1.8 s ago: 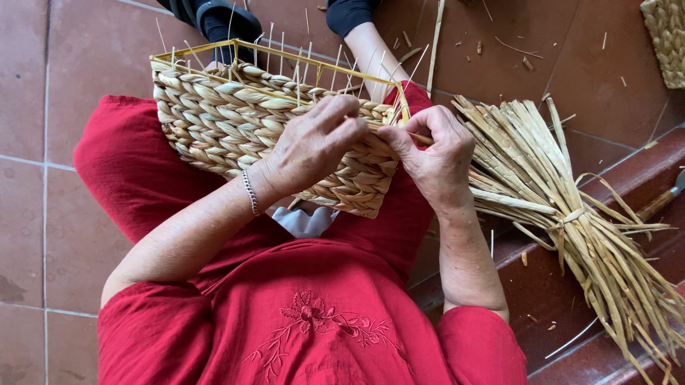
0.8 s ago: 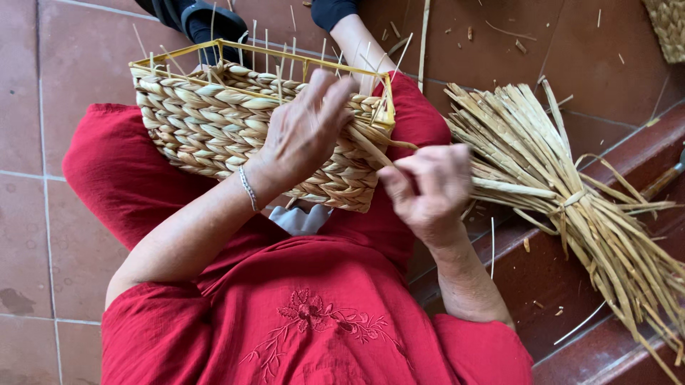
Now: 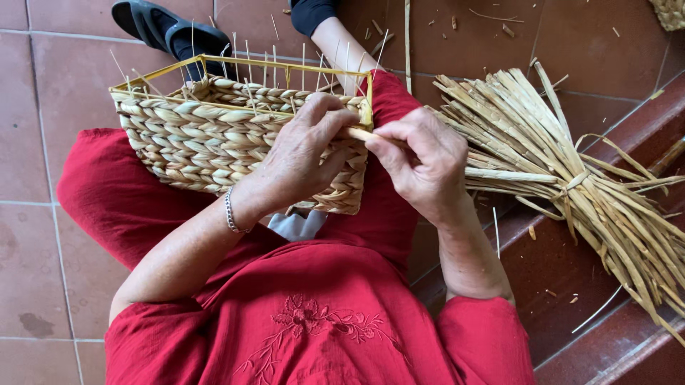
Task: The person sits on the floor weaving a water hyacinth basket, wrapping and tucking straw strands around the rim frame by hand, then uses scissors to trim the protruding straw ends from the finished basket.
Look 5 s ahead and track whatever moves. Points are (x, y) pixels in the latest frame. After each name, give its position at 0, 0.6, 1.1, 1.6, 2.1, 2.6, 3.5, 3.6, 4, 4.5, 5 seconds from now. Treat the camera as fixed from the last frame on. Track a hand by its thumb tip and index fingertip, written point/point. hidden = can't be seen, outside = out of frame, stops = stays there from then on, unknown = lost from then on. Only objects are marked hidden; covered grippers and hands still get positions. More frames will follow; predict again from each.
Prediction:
woven basket with yellow rim frame: (241, 134) (243, 131) (239, 127) (255, 122) (240, 135) (236, 120) (262, 112) (262, 112) (275, 109) (289, 100) (291, 95)
long water hyacinth straw strand: (362, 135) (364, 122) (363, 144) (391, 127) (434, 201) (363, 96) (378, 153) (381, 159) (327, 86) (350, 93) (384, 102)
left hand: (346, 151)/(353, 115) (342, 134)/(342, 122) (336, 122)/(335, 101) (356, 89)/(355, 54) (348, 125)/(348, 118) (330, 115)/(346, 97) (359, 111)/(372, 110) (359, 109)/(369, 110) (311, 51)/(287, 25) unknown
right hand: (369, 138)/(384, 136) (372, 130)/(390, 126) (370, 130)/(383, 140) (394, 141)/(404, 127) (485, 184)/(490, 170) (358, 138)/(357, 120) (367, 132)/(369, 110) (366, 130)/(371, 109) (363, 132)/(379, 121) (403, 114)/(399, 100) (397, 109)/(400, 96)

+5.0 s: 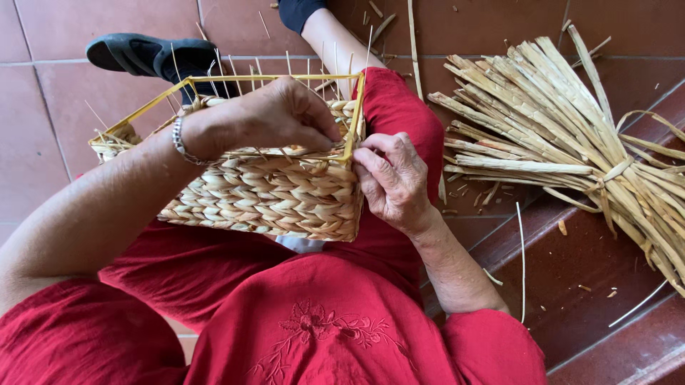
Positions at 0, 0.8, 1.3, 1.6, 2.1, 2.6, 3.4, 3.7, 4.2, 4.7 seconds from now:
woven basket with yellow rim frame: (241, 160) (236, 163) (222, 174) (220, 180) (209, 195) (220, 194) (258, 198) (251, 195) (218, 212) (199, 216)
long water hyacinth straw strand: (345, 152) (347, 152) (401, 175) (436, 173) (421, 164) (407, 175) (275, 234) (248, 237) (229, 252) (198, 244)
left hand: (327, 151)/(338, 141) (336, 150)/(340, 150) (297, 183)/(279, 110) (305, 183)/(297, 156) (293, 191)/(286, 156) (327, 185)/(340, 158) (193, 227)/(195, 211) (176, 220)/(168, 204) (189, 229)/(176, 215) (176, 219)/(158, 215)
right hand: (358, 159)/(357, 150) (352, 163)/(356, 148) (477, 183)/(471, 186) (566, 168)/(529, 194) (497, 122)/(495, 135) (452, 139)/(464, 135) (341, 171)/(364, 129) (331, 196)/(347, 158) (225, 197)/(207, 190) (190, 224)/(182, 224)

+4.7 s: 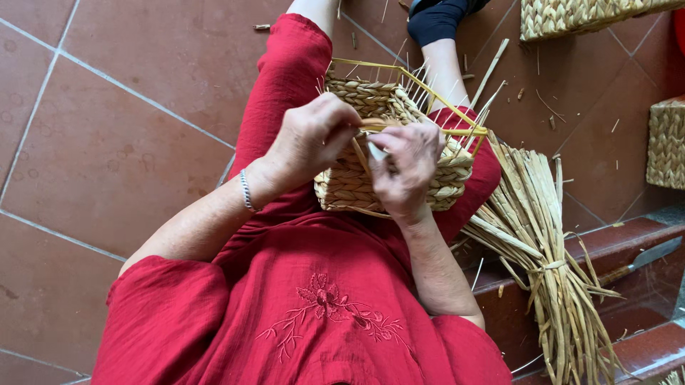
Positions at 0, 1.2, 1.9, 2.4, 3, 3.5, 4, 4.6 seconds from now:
woven basket with yellow rim frame: (391, 139) (396, 149) (392, 140) (397, 139) (397, 139) (398, 139) (402, 132) (405, 127)
long water hyacinth straw strand: (366, 160) (366, 175) (424, 188) (394, 184) (375, 190) (376, 199) (368, 173) (368, 135)
left hand: (354, 129)/(352, 117) (363, 126)/(364, 122) (366, 132)/(361, 128) (367, 140)/(366, 132) (364, 130)/(381, 129) (369, 138)/(375, 136) (362, 62)/(367, 43) (366, 101)/(346, 84)
right hand: (372, 141)/(374, 137) (386, 154)/(402, 157) (489, 224)/(495, 213) (393, 170)/(399, 159) (374, 154)/(378, 151) (377, 145)/(386, 141) (377, 143)/(394, 138) (379, 141)/(394, 136)

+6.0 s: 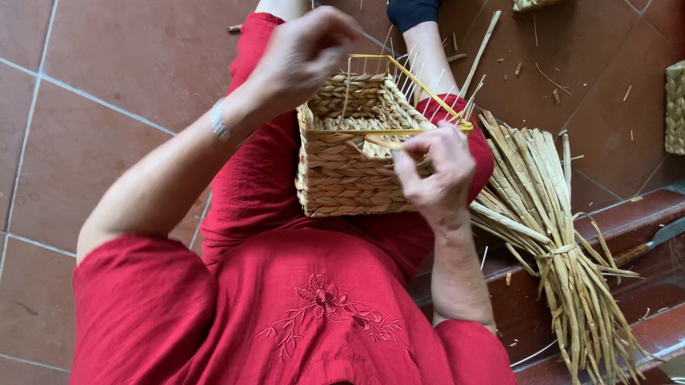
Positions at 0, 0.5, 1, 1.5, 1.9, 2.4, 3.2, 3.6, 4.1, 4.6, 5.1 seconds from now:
woven basket with yellow rim frame: (375, 137) (375, 139) (371, 142) (376, 136) (376, 137) (374, 132) (367, 134) (363, 130) (360, 125) (353, 125) (356, 121)
long water hyacinth straw strand: (381, 142) (360, 141) (213, 85) (222, 73) (214, 125) (286, 235) (241, 78) (252, 77) (219, 123) (234, 131) (237, 128)
left hand: (352, 62)/(361, 45) (346, 151)/(351, 132) (328, 123)/(337, 122) (320, 114)/(334, 124) (329, 158)/(337, 150) (331, 200)/(335, 181) (328, 122)/(332, 103) (320, 172)/(324, 161) (288, 140)/(294, 128) (274, 123)/(263, 119) (247, 130)/(238, 124)
right hand: (406, 145)/(411, 145) (375, 153)/(377, 152) (366, 168)/(380, 153) (368, 129)/(380, 137) (367, 130)/(382, 136) (366, 143)/(374, 130) (348, 129)/(349, 117) (338, 125)/(338, 116) (330, 121)/(337, 123) (327, 109)/(344, 102) (337, 113)/(341, 104)

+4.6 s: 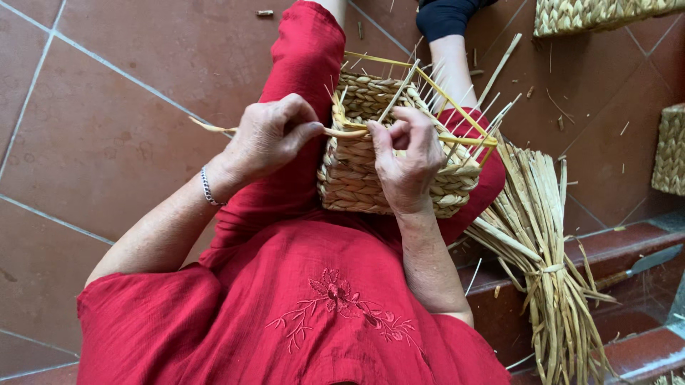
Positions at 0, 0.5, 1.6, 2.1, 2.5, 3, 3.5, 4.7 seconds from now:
woven basket with yellow rim frame: (396, 139) (400, 136) (388, 109) (389, 110) (392, 110) (395, 113) stops
long water hyacinth straw strand: (280, 130) (287, 128) (314, 132) (320, 127) (329, 125) (338, 123) stops
left hand: (317, 127)/(308, 122) (294, 131)/(287, 124) (318, 104)/(320, 88) (339, 106)/(338, 105) (351, 108)/(344, 109) (350, 105)/(352, 110) (353, 102)/(350, 113) (352, 106)/(349, 100)
right hand: (373, 121)/(392, 117) (382, 126)/(391, 119) (394, 108)/(394, 97) (369, 106)/(361, 93) (374, 109)/(365, 98) (377, 77)/(376, 67) (371, 101)/(366, 94) (384, 92)/(382, 90)

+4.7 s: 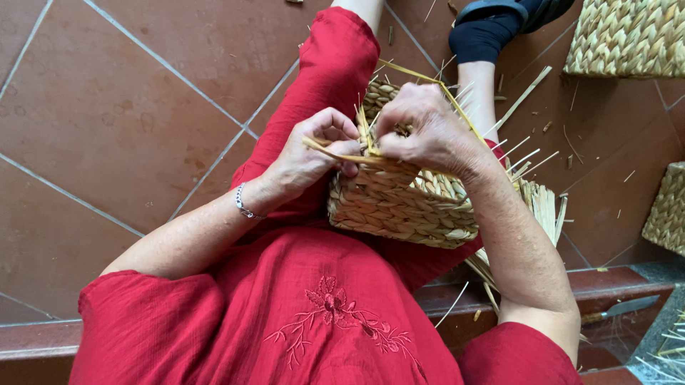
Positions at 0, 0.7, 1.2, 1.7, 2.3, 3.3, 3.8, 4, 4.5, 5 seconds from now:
woven basket with yellow rim frame: (401, 160) (413, 168) (419, 172) (417, 176) (423, 181) (414, 172) stops
long water hyacinth straw strand: (345, 157) (403, 166) (407, 175) (405, 176) (400, 178) (427, 163) (415, 155) (411, 151) (393, 145) hidden
left hand: (357, 144)/(355, 136) (383, 170)/(388, 149) (389, 177)/(399, 158) (383, 175)/(382, 167) (379, 178)/(386, 169) (377, 167)/(388, 164) (382, 154)/(372, 157) (385, 141)/(380, 138) (374, 118)/(378, 105) (408, 96)/(408, 86)
right hand: (391, 139)/(389, 135) (402, 152)/(393, 140) (400, 169)/(400, 166) (402, 167)/(402, 168) (425, 172)/(444, 154) (392, 199)/(393, 178) (381, 182)/(398, 176) (382, 198)/(406, 177) (388, 179)/(400, 173) (406, 183)/(414, 168)

